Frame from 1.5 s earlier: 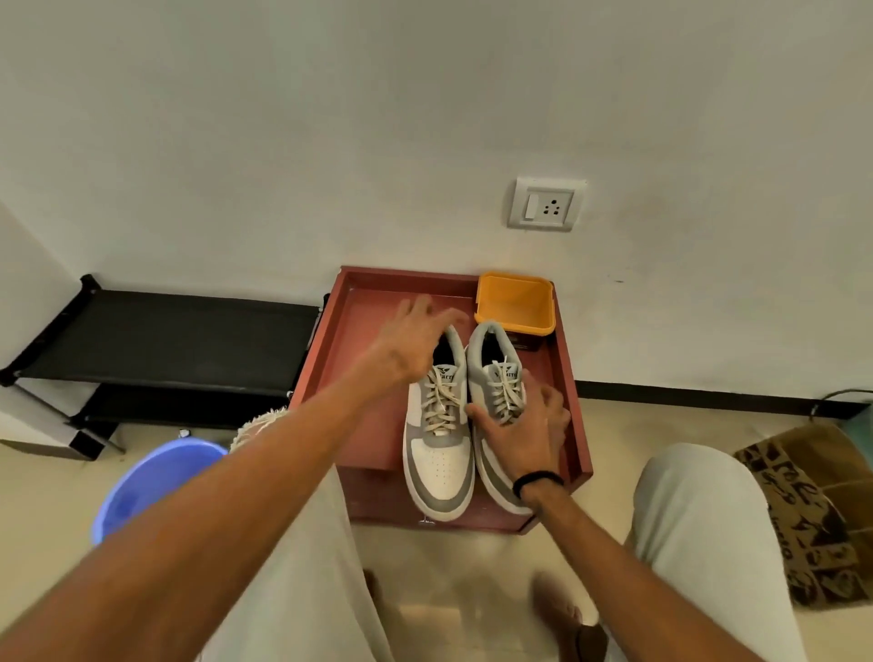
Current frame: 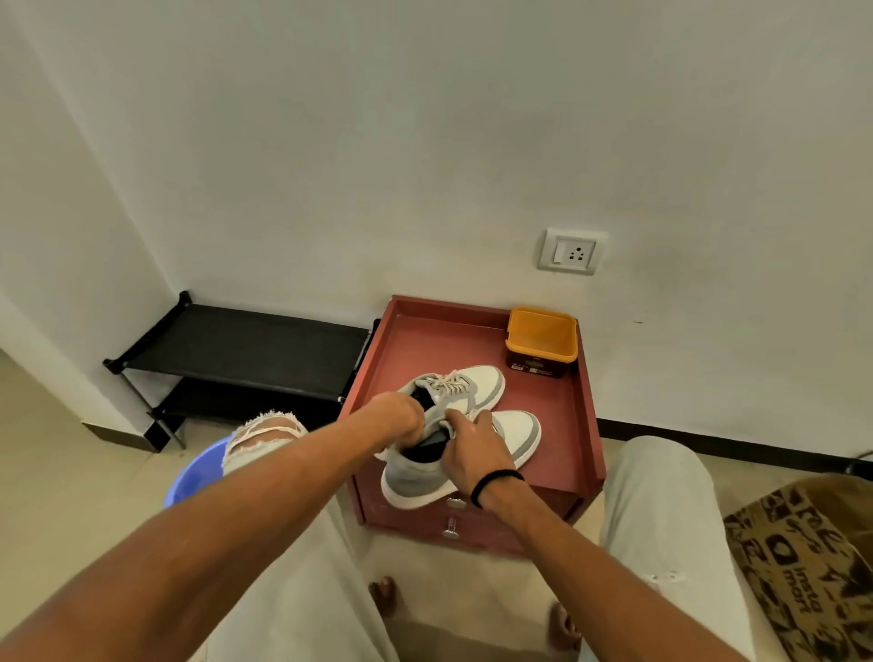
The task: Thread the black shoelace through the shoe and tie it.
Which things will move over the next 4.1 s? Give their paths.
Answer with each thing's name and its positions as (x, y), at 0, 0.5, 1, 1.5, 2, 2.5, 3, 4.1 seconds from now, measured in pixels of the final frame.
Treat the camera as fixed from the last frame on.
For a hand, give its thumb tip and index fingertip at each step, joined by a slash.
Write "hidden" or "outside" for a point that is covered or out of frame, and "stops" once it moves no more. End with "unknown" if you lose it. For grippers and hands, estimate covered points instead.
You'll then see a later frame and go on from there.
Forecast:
white and grey sneaker: (445, 399) (431, 450) (436, 433) (433, 374) (430, 368) (414, 329) (339, 300) (279, 322)
white and grey sneaker: (461, 457) (488, 467) (493, 446) (486, 374) (481, 372) (478, 352) (404, 328) (325, 347)
left hand: (408, 435)/(394, 440) (423, 494)/(425, 476) (466, 479)/(454, 474) (444, 435)/(440, 422) (434, 422)/(433, 421) (376, 385)/(388, 383) (291, 349)/(309, 350) (245, 364)/(254, 366)
right hand: (458, 443)/(446, 420) (490, 449)/(477, 435) (517, 494)/(507, 491) (494, 414)/(494, 412) (501, 427)/(486, 428) (467, 401)/(466, 406) (380, 373)/(376, 381) (293, 386)/(295, 390)

